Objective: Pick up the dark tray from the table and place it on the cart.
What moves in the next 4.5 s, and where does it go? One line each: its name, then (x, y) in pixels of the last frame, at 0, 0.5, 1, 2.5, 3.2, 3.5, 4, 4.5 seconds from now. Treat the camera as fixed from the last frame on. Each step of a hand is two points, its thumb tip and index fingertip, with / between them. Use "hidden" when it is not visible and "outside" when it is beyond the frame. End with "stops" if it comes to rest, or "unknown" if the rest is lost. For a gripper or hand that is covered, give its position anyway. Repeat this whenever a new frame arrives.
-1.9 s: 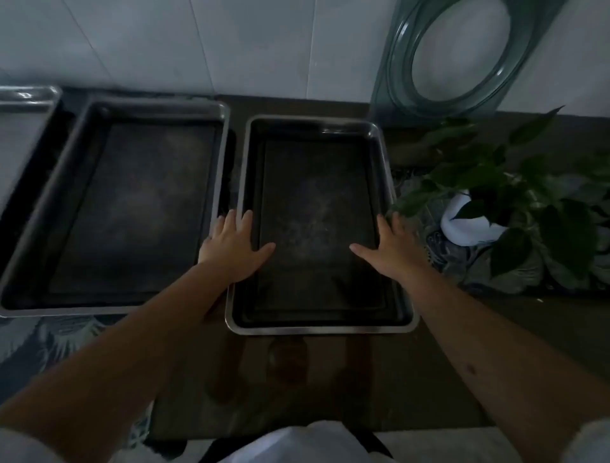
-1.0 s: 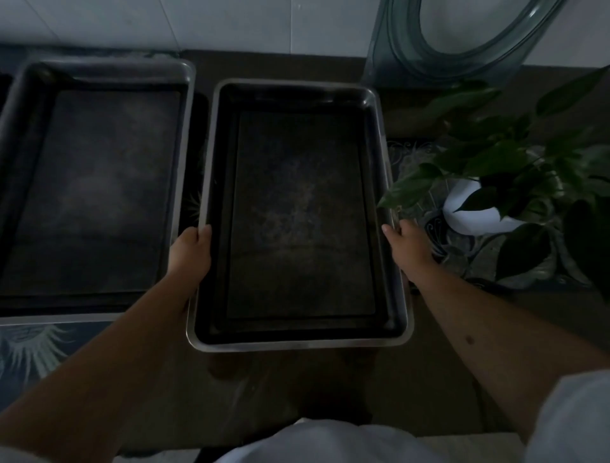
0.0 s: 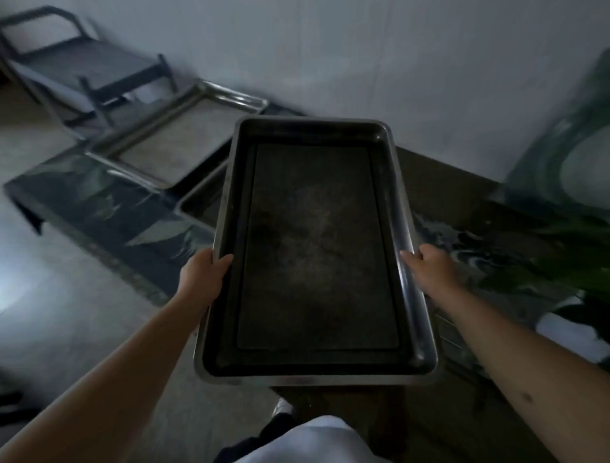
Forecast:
dark metal tray: (315, 239) (187, 299) outside outside outside outside outside (24, 49)
left hand: (229, 254)/(222, 266) (74, 373)/(67, 405) outside outside outside outside outside outside
right hand: (402, 251)/(418, 266) (289, 256)/(308, 269) (120, 267)/(142, 277) outside (10, 85)/(9, 91) (23, 67)/(18, 70) (47, 63)/(46, 68) (81, 61)/(83, 67)

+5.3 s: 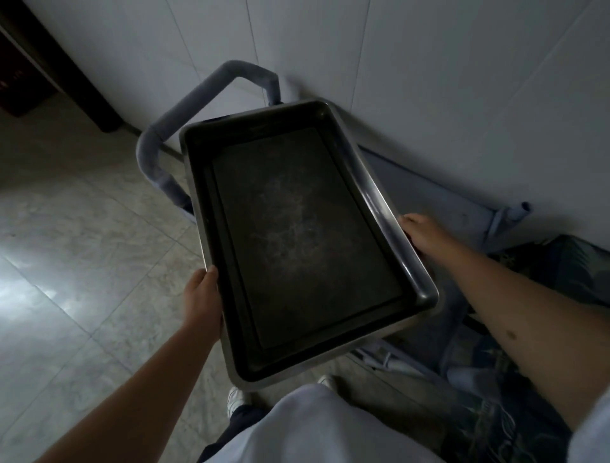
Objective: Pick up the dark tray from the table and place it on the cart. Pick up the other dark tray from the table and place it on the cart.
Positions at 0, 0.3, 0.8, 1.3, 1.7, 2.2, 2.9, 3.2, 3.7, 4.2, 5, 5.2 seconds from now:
dark metal tray: (294, 229) (294, 230) (315, 226) (339, 213) (345, 204) (342, 200) (451, 247) stops
left hand: (217, 268)/(226, 277) (224, 272)/(233, 280) (268, 276)/(279, 277) (326, 281)/(333, 289) (338, 275)/(338, 287) (327, 273)/(317, 251) (308, 360)/(332, 286) outside/(407, 393) outside outside unknown
right hand: (397, 218)/(400, 236) (434, 264)/(435, 279) (459, 267)/(459, 267) (455, 272)/(454, 273) (467, 254)/(468, 260) (427, 278)/(452, 266) (338, 380)/(405, 351) outside outside unknown

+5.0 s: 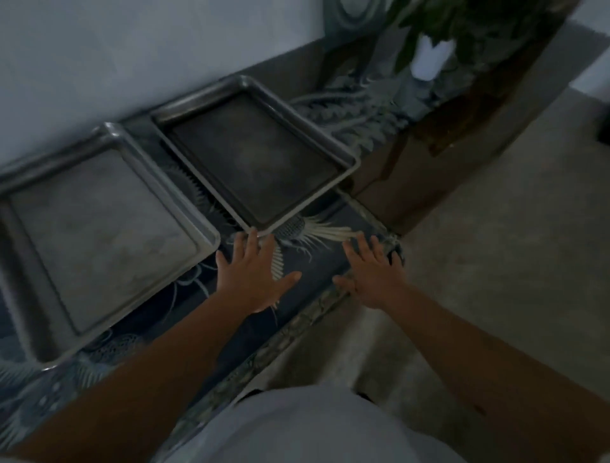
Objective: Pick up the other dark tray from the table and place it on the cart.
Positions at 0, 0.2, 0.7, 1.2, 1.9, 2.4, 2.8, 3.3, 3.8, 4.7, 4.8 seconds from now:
dark metal tray: (254, 155) (254, 155) (254, 155) (258, 150) (258, 150) (261, 143) (241, 167) (165, 341) outside outside hidden
left hand: (299, 271)/(268, 232) (302, 249)/(259, 222) (271, 203)/(227, 200) (257, 196)/(216, 199) (232, 202)/(227, 206) (233, 203)/(237, 207) (225, 247)/(236, 257) outside outside unknown
right hand: (332, 274)/(345, 239) (346, 233)/(349, 202) (337, 167)/(334, 147) (326, 143)/(323, 119) (316, 136)/(324, 130) (327, 124)/(336, 119) (310, 127)/(326, 122) (235, 226)/(255, 222) outside outside outside

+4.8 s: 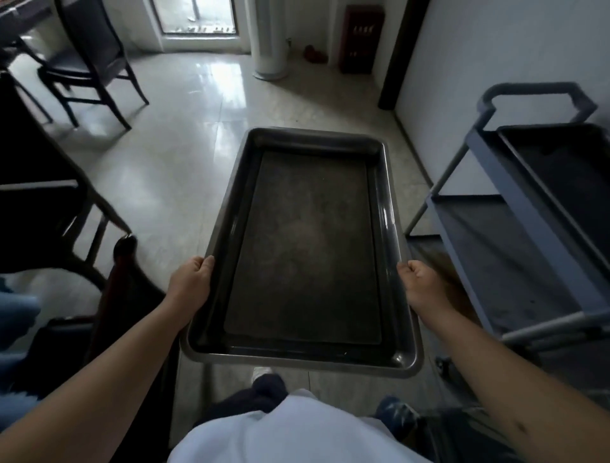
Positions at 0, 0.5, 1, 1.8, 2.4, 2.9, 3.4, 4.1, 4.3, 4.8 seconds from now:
dark metal tray: (308, 241) (347, 199) (394, 193) (442, 218) (454, 233) (462, 236) (468, 238) (476, 232) (479, 234) (488, 235)
left hand: (210, 256)/(215, 272) (273, 181)/(268, 194) (340, 163)/(332, 171) (404, 181)/(395, 186) (418, 200)/(411, 205) (425, 208)/(420, 214) (427, 211)/(423, 217) (431, 234)/(431, 240) (435, 240)/(435, 243) (454, 252)/(451, 253)
right hand: (398, 262)/(395, 278) (411, 246)/(408, 259) (435, 246)/(427, 252) (452, 263)/(442, 267) (463, 280)/(456, 283) (485, 283)/(479, 285) (438, 281)/(430, 289) (483, 304)/(480, 302) (495, 307)/(491, 304) (463, 296)/(466, 292)

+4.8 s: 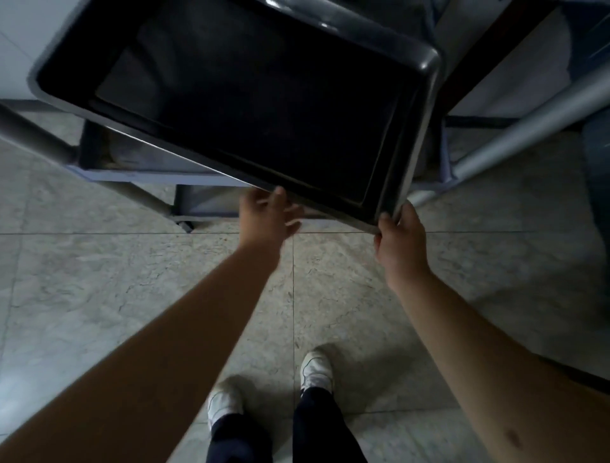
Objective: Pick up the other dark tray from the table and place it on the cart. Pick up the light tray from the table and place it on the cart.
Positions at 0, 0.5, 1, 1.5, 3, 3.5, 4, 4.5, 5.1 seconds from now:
dark metal tray: (253, 91) (253, 72) (265, 55) (353, 78) stops
left hand: (276, 188)/(274, 193) (276, 167)/(266, 129) (307, 180)/(286, 122) (310, 177)/(285, 115) unknown
right hand: (383, 215)/(379, 207) (404, 163)/(408, 149) (343, 175)/(363, 130) (335, 167)/(359, 113) unknown

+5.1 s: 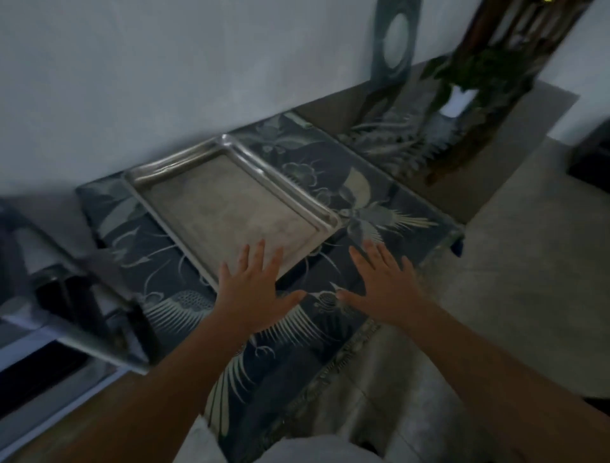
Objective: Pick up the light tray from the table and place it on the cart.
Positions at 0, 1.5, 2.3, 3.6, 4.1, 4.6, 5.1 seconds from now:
light silver metal tray: (234, 208) (239, 209) (254, 217) outside hidden hidden hidden
left hand: (304, 289)/(278, 242) (192, 259)/(195, 270) (197, 273)/(209, 285) unknown
right hand: (337, 290)/(353, 244) (297, 190)/(302, 202) (310, 190)/(317, 197) outside outside outside outside

